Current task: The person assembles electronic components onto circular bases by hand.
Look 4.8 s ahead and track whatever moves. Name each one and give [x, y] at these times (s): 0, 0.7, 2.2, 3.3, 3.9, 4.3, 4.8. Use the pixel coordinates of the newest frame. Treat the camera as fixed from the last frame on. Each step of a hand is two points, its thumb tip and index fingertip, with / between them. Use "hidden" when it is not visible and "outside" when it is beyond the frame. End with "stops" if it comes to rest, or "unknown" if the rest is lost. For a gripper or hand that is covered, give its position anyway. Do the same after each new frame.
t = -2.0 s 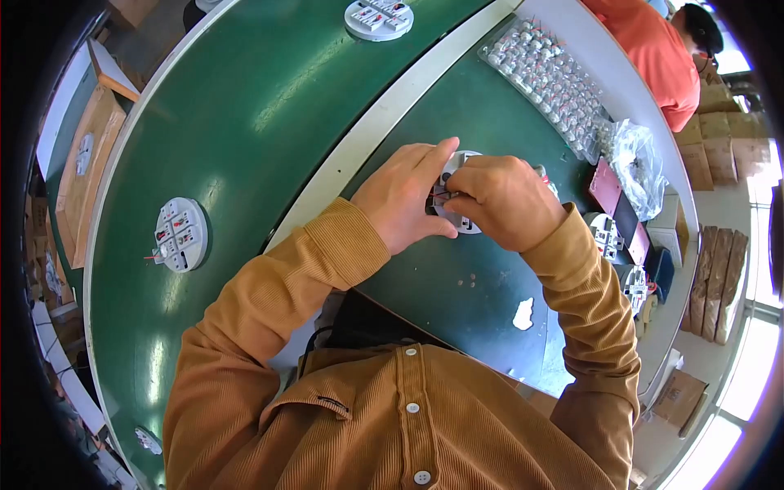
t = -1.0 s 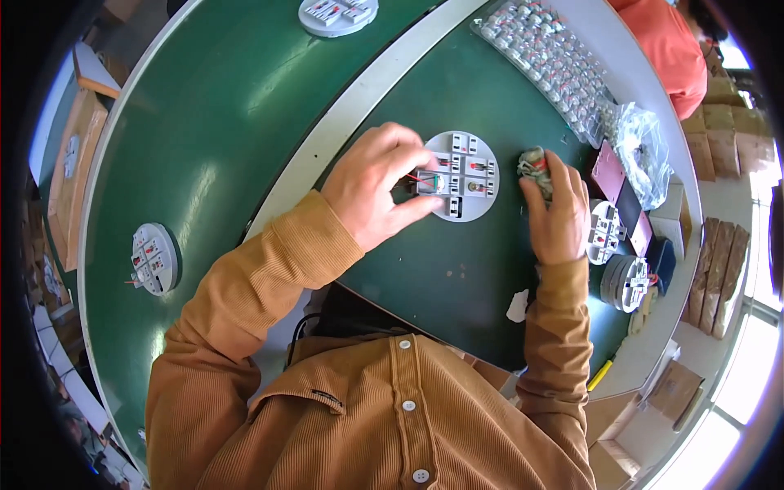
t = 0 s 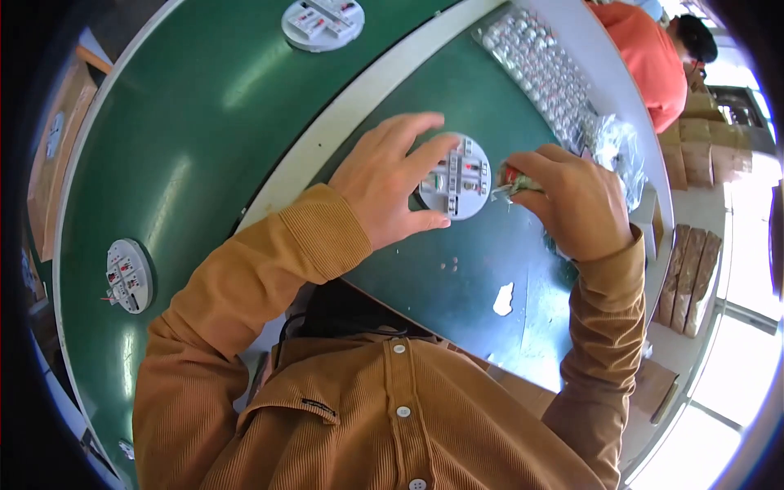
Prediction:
round grey plastic base: [452, 176] [456, 169] [500, 151] [494, 150] [457, 130] [452, 134] [450, 133]
tape-wrapped glue tube with yellow tip: [524, 183] [586, 157] [530, 136] stops
small motor with red and black wires: [436, 180] hidden hidden [482, 126] hidden hidden hidden
left hand: [426, 203]/[447, 146] [430, 202]/[461, 149] [489, 193]/[506, 158] [463, 168]/[469, 163] [486, 108]/[467, 106] [455, 91]/[453, 105] [452, 90]/[451, 104]
right hand: [512, 201]/[500, 182] [499, 188]/[492, 179] [545, 135]/[507, 95] [530, 151]/[499, 94] [508, 138]/[468, 128] [501, 142]/[469, 138] [497, 143]/[465, 136]

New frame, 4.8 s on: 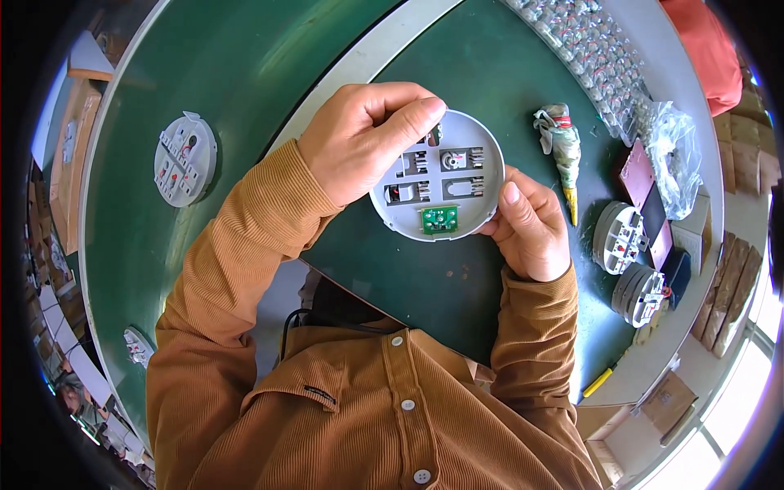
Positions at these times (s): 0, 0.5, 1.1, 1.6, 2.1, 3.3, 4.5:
round grey plastic base: [437, 175] [437, 171] [432, 167] [438, 166] [432, 78] [217, 58] [217, 58]
round grey plastic base: hidden hidden hidden hidden outside [356, 135] [423, 133]
left hand: [432, 114]/[438, 130] [433, 111]/[438, 127] [434, 108]/[435, 125] [439, 110]/[437, 130] [431, 35]/[432, 50] [322, 98]/[317, 96] [414, 184]/[437, 104]
right hand: [505, 181]/[466, 166] [505, 178]/[465, 162] [502, 177]/[463, 163] [506, 180]/[471, 162] [539, 172]/[508, 143] unknown

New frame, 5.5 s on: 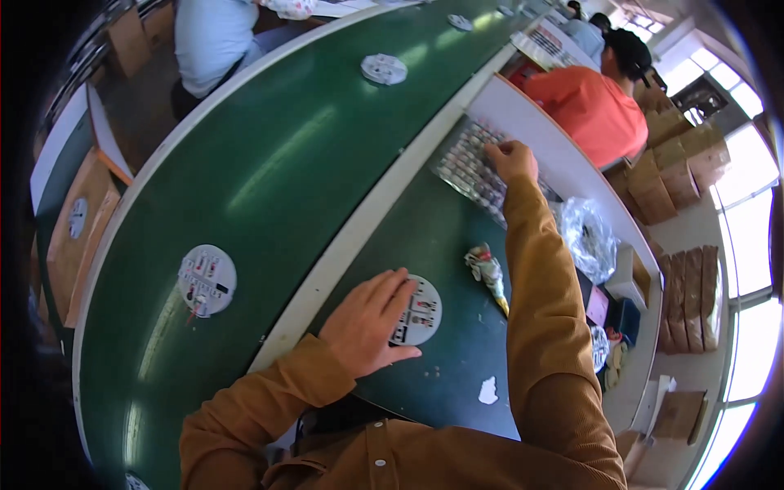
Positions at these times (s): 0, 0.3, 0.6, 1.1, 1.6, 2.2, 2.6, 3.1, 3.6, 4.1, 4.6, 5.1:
round grey plastic base: [409, 310] [410, 308] [399, 306] [391, 317] [394, 316] [394, 314] [390, 312] [392, 294] [399, 290] [404, 279] [413, 273] [416, 270]
tape-wrapped glue tube with yellow tip: [490, 273] [490, 273] [490, 273] [490, 273] [490, 273] [490, 273] [433, 305] [416, 290] [435, 294] [435, 284] [445, 280] [469, 276]
small motor with red and black wires: hidden hidden [426, 313] [384, 321] [388, 316] [383, 311] [382, 311] [386, 293] [392, 290] [396, 281] [407, 275] hidden
left hand: [411, 347]/[413, 282] [413, 345]/[414, 279] [388, 341]/[395, 263] [384, 339]/[393, 265] [384, 336]/[395, 267] [380, 324]/[385, 282] [373, 320]/[381, 292] [384, 313]/[389, 266] [390, 312]/[402, 268] [392, 305]/[406, 252] [404, 296]/[412, 252] [407, 292]/[422, 252]
right hand: [488, 147]/[498, 152] [495, 148]/[501, 146] [440, 323]/[432, 301] [397, 332]/[386, 317] [395, 331]/[390, 315] [482, 269]/[493, 245] [442, 314]/[435, 280] [423, 305]/[411, 285] [449, 301]/[439, 287] [453, 285]/[450, 276] [444, 283]/[445, 274] [468, 283]/[460, 273]

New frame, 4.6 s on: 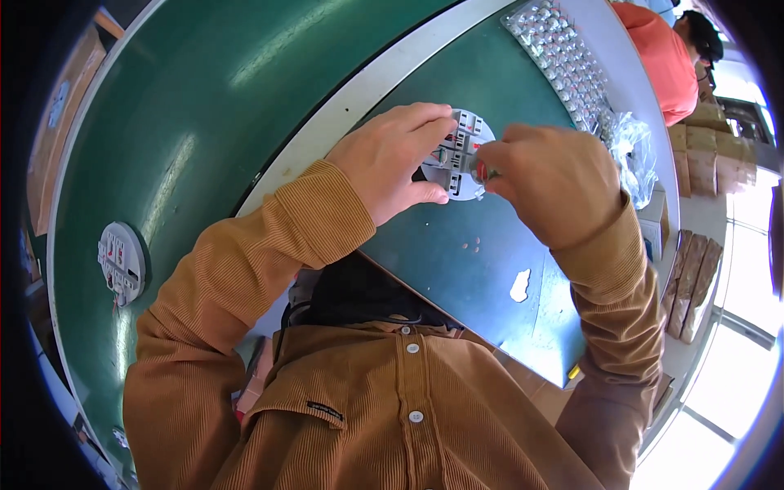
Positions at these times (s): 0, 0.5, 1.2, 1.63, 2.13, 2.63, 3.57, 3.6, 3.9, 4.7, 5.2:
round grey plastic base: [456, 154] [467, 155] [472, 142] [470, 138] [469, 133] [501, 141] [508, 143] [503, 142] [472, 111] [486, 118] [485, 117]
tape-wrapped glue tube with yellow tip: [486, 170] [511, 169] [503, 158] [489, 147] [548, 141] stops
left hand: [428, 185]/[450, 125] [431, 180]/[463, 127] [438, 172]/[476, 130] [441, 168]/[477, 129] [452, 164]/[473, 122] [485, 170]/[510, 134] [535, 167]/[547, 147] [531, 164]/[543, 142] [495, 79]/[480, 81] [488, 63]/[475, 84] [487, 61]/[474, 82]
right hand: [496, 175]/[498, 162] [523, 181]/[515, 165] [516, 164]/[514, 148] [508, 149]/[505, 133] [550, 137]/[552, 116] [570, 126]/[518, 85] [564, 134]/[528, 93] [560, 130]/[524, 93] [538, 126]/[500, 101] [536, 134]/[511, 112] [535, 133]/[510, 111]

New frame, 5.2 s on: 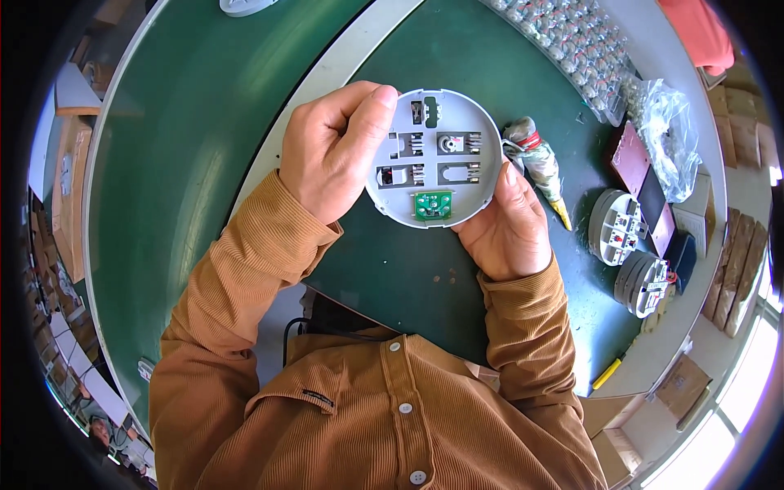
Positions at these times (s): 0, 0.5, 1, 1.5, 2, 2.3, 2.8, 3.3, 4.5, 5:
round grey plastic base: [434, 158] [432, 160] [428, 161] [423, 167] [414, 163] outside [159, 70] stops
round grey plastic base: [249, 4] [249, 4] [249, 4] [249, 4] [249, 4] [249, 4] [214, 75] [387, 158] [407, 168] [405, 170]
left hand: [390, 98]/[388, 129] [392, 98]/[394, 126] [394, 101]/[393, 129] [399, 100]/[394, 133] [401, 99]/[396, 131] outside [198, 58]/[201, 60] [350, 132]/[351, 112] [412, 201]/[421, 112] [395, 206]/[414, 117]
right hand: [503, 171]/[465, 142] [504, 170]/[466, 140] [503, 171]/[465, 139] [507, 177]/[470, 140] [509, 166]/[470, 130] [503, 174]/[461, 140] [503, 180]/[473, 150] [642, 114]/[640, 110] [676, 130]/[674, 126] [431, 183]/[428, 169]

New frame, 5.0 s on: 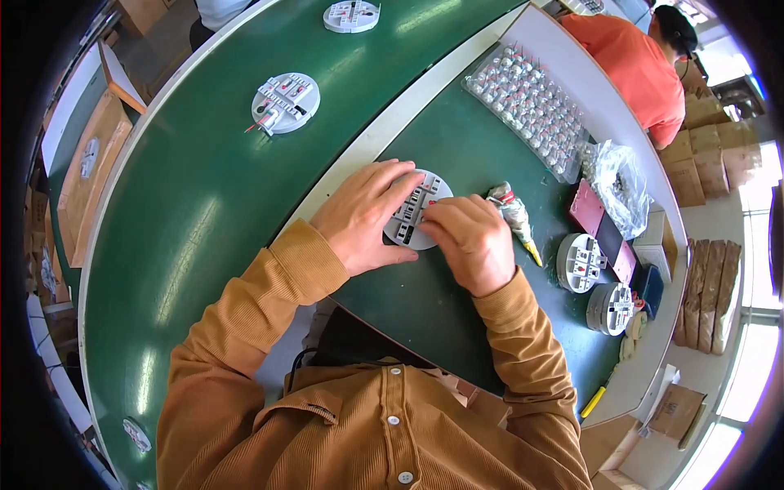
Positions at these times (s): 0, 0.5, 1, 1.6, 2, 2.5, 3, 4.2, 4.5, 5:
round grey plastic base: [416, 209] [415, 210] [419, 211] [441, 207] [439, 199] [446, 200] [443, 200] [447, 187] [445, 185] [449, 180]
tape-wrapped glue tube with yellow tip: [516, 218] [516, 218] [516, 218] [516, 218] [516, 218] [516, 218] [516, 218] [521, 186] [465, 183] hidden
small motor with red and black wires: hidden hidden hidden hidden [501, 211] [499, 243] [422, 199] [426, 185] [426, 184] hidden
left hand: [399, 249]/[420, 177] [397, 251]/[419, 180] [403, 248]/[419, 182] [427, 245]/[442, 177] [420, 236]/[438, 167] [408, 230]/[432, 151] [419, 225]/[436, 150] [417, 196]/[424, 179] [418, 193]/[425, 177] [423, 193]/[439, 155]
right hand: [431, 225]/[429, 214] [422, 232]/[420, 219] [449, 214]/[445, 189] [538, 78]/[546, 83] [502, 221]/[504, 185] [495, 258]/[499, 240] [432, 212]/[431, 199] [515, 198]/[527, 174] [476, 193]/[469, 165] [452, 185]/[448, 176]

